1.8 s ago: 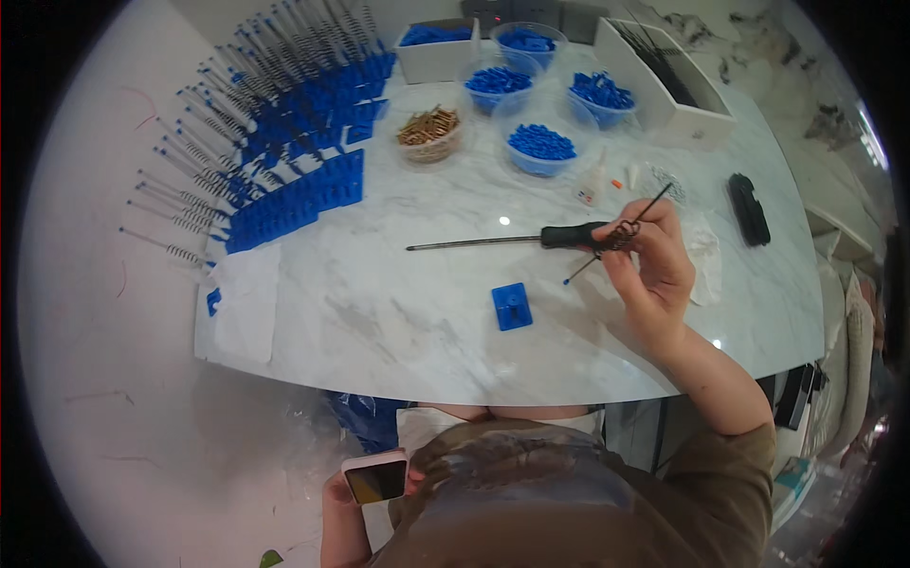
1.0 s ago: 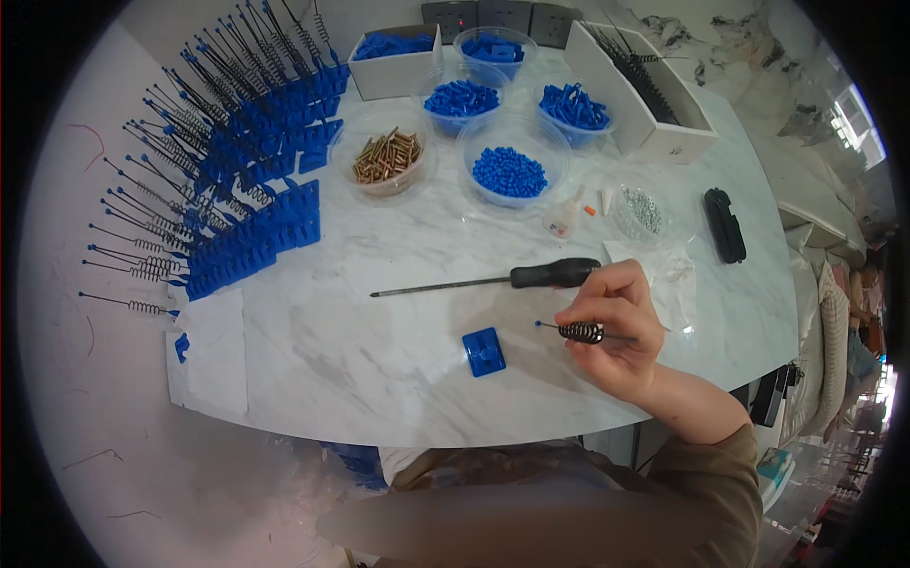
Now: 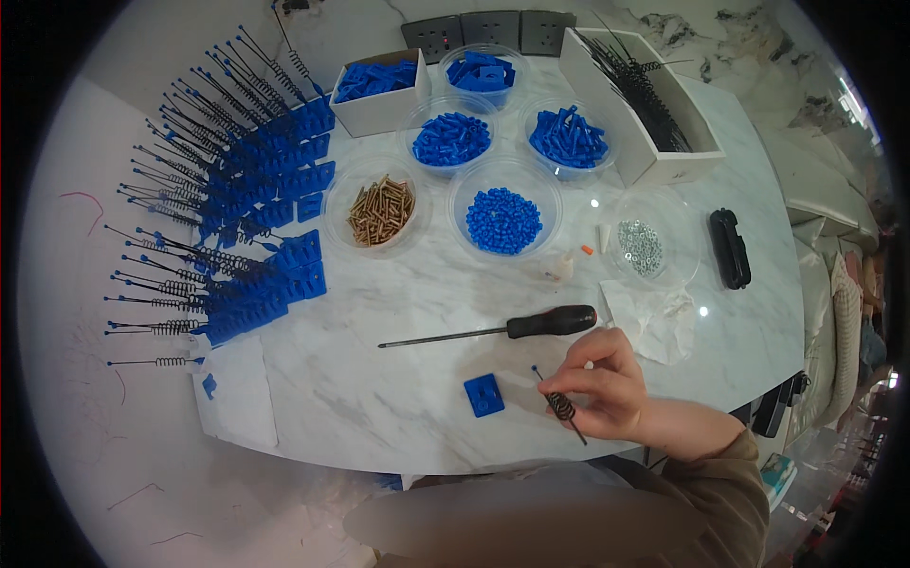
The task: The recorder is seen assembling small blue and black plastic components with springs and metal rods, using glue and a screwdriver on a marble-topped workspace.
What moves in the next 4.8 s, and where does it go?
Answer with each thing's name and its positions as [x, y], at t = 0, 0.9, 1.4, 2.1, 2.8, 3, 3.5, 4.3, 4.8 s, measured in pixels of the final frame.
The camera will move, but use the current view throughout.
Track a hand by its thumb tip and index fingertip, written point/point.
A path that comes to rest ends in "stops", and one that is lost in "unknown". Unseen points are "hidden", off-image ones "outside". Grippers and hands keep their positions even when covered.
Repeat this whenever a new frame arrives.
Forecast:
black coiled antenna rod with blue tip: [560, 405] [547, 366] [537, 384] [621, 301] [632, 284] [634, 280] [629, 284] [577, 404] [527, 310]
left hand: [414, 485]/[409, 485] [391, 498]/[392, 486] [537, 391]/[549, 384] [496, 352]/[512, 319] [510, 386]/[513, 327] [507, 362]/[499, 315] [519, 380]/[528, 338] [545, 460]/[554, 439] [525, 359]/[513, 355]
right hand: [551, 404]/[546, 386] [539, 377]/[548, 361] [533, 386]/[541, 370] [610, 326]/[601, 305] [648, 281]/[621, 275] [649, 278]/[624, 275] [645, 283]/[615, 275] [597, 382]/[585, 381] [580, 344]/[607, 325]

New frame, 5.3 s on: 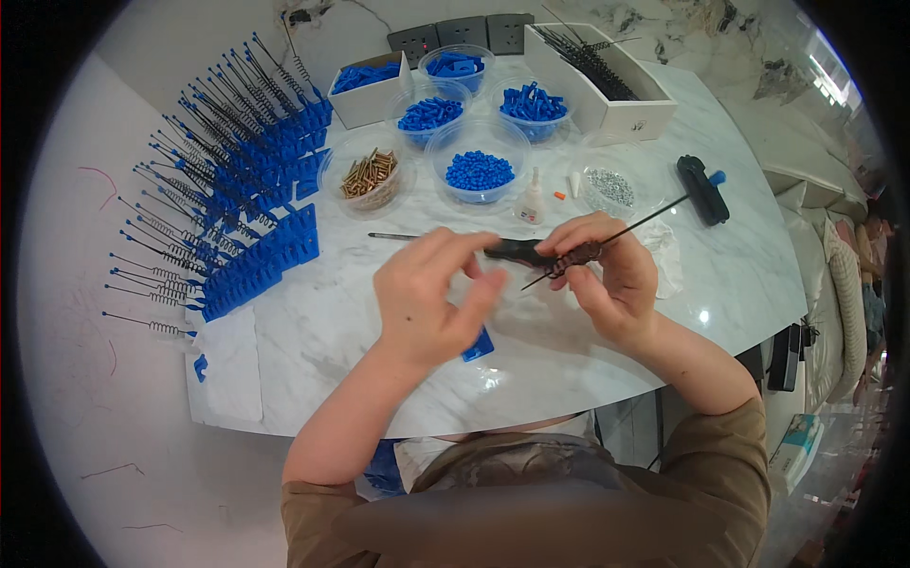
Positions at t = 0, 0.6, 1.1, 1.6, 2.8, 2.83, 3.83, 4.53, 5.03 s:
black coiled antenna rod with blue tip: [579, 256] [584, 259] [549, 278] [536, 284] [483, 189] [482, 195] [504, 225] [515, 222] [513, 231]
small blue plastic sleeve: hidden hidden hidden hidden [441, 259] [443, 259] [457, 271] [458, 272] [462, 278]
left hand: [493, 269]/[494, 248] [381, 142]/[356, 115] [423, 129]/[417, 119] [412, 121]/[402, 110] [441, 274]/[441, 246] [444, 274]/[443, 247] [461, 287]/[458, 266] [464, 288]/[458, 264] [466, 292]/[461, 268]
right hand: [557, 273]/[561, 248] [572, 266]/[590, 244] [544, 284]/[563, 265] [532, 294]/[546, 275] [477, 216]/[472, 184] [479, 217]/[474, 187] [497, 239]/[497, 208] [517, 231]/[508, 205] [503, 244]/[504, 216]

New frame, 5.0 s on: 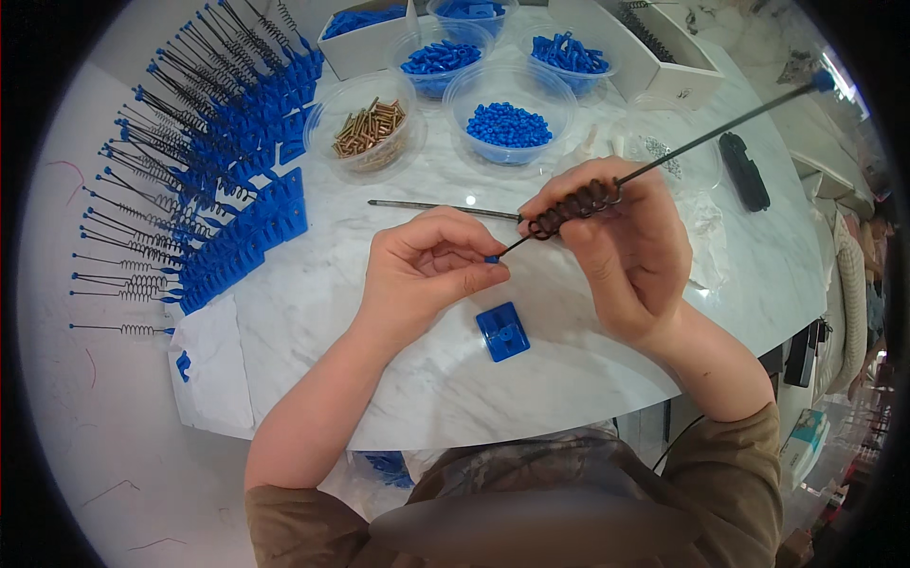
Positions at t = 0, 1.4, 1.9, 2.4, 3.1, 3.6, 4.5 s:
black coiled antenna rod with blue tip: [576, 206] [464, 161] [465, 146] [457, 149] [447, 161] [452, 165] [462, 159]
small blue plastic sleeve: [492, 260] [472, 212] [475, 205] [469, 209] [459, 205] [461, 209] [468, 200]
white glue bottle: hidden [583, 163] [651, 190] [595, 256] [586, 230] [592, 241] [604, 247]
left hand: [497, 277]/[492, 247] [479, 230]/[467, 187] [483, 230]/[476, 179] [479, 233]/[466, 181] [462, 225]/[458, 179] [470, 228]/[465, 182] [470, 231]/[465, 188]
right hand: [561, 223]/[565, 184] [584, 185]/[608, 156] [619, 221]/[629, 168] [596, 289]/[563, 222] [589, 237]/[561, 205] [584, 254]/[567, 213] [590, 266]/[578, 215]

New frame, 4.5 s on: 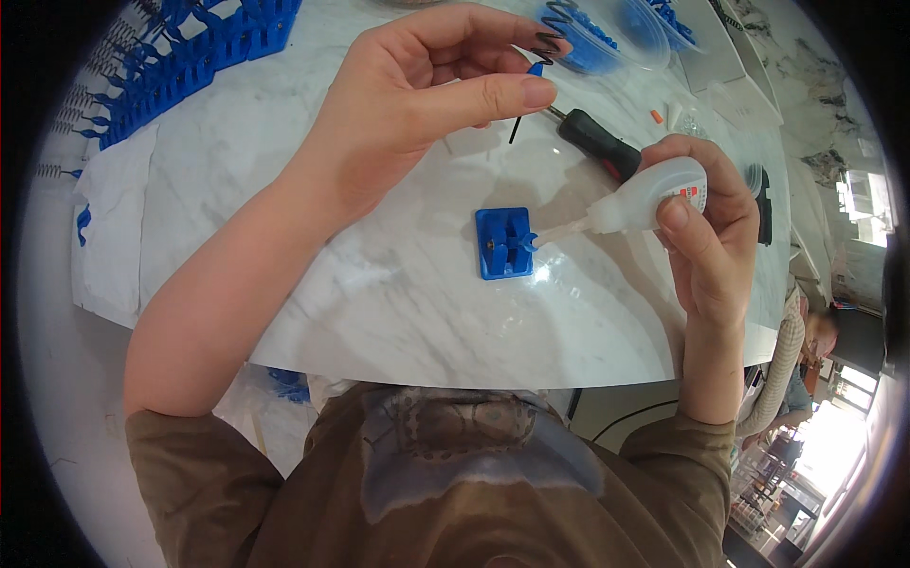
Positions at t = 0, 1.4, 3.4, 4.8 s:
white glue bottle: [647, 197] [658, 223] [671, 238] [749, 159]
right hand: [656, 207]/[650, 149] [662, 243]/[671, 166] [667, 268]/[685, 185] [773, 200]/[705, 108]

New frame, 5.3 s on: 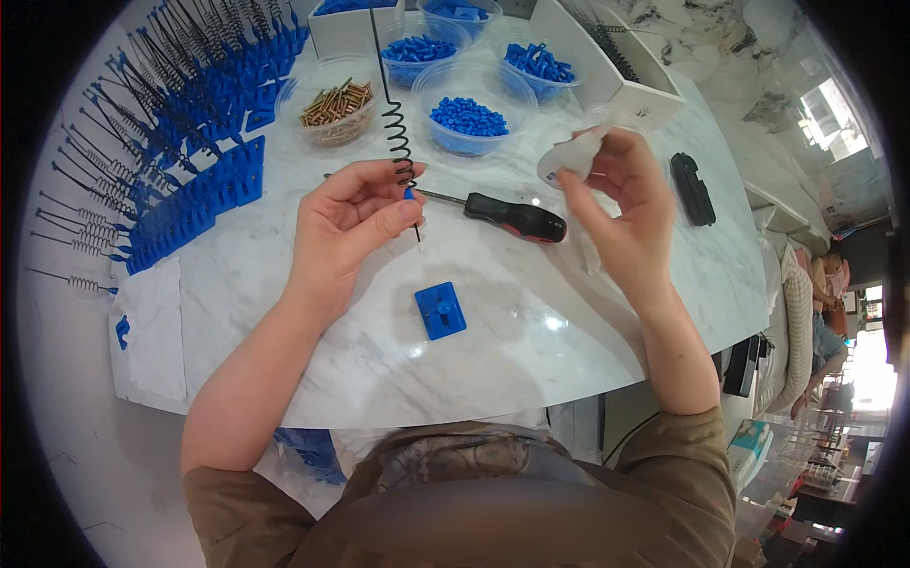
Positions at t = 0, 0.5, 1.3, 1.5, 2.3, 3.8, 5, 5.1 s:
black coiled antenna rod with blue tip: [400, 142] [401, 139] [437, 164] [467, 197] [503, 183] [541, 291] [519, 269] [522, 269]
small blue plastic sleeve: [408, 195] [409, 191] [425, 214] [438, 238] [456, 228] [480, 300] [469, 294] [471, 293]
white glue bottle: [572, 158] [540, 161] stops
left hand: [412, 212]/[411, 169] [411, 207]/[416, 164] [427, 234]/[427, 178] [433, 247]/[442, 189] [441, 248]/[414, 142] [426, 319]/[436, 280] stops
right hand: [572, 174]/[583, 132] [537, 174]/[552, 143] [521, 242]/[523, 212] [457, 272]/[465, 210] [487, 220]/[481, 182] [502, 305]/[506, 253] [487, 298]/[495, 256] unknown

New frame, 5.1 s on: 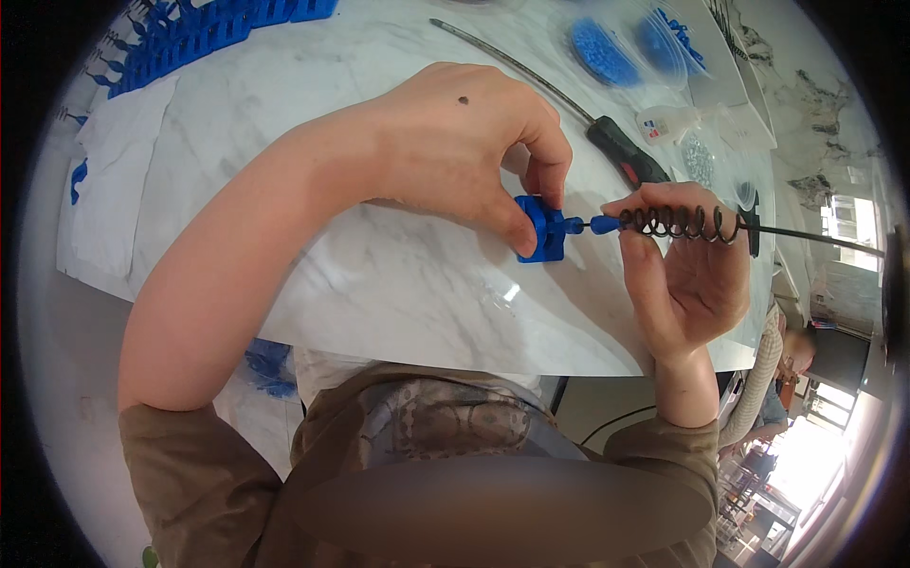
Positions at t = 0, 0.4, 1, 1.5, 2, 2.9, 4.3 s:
black coiled antenna rod with blue tip: [672, 222] [687, 228] [717, 238] [701, 234] [701, 236] [680, 228] [679, 226]
small blue plastic sleeve: [597, 224] [609, 226] [635, 225] [621, 227] [621, 227] [603, 225] [602, 225]

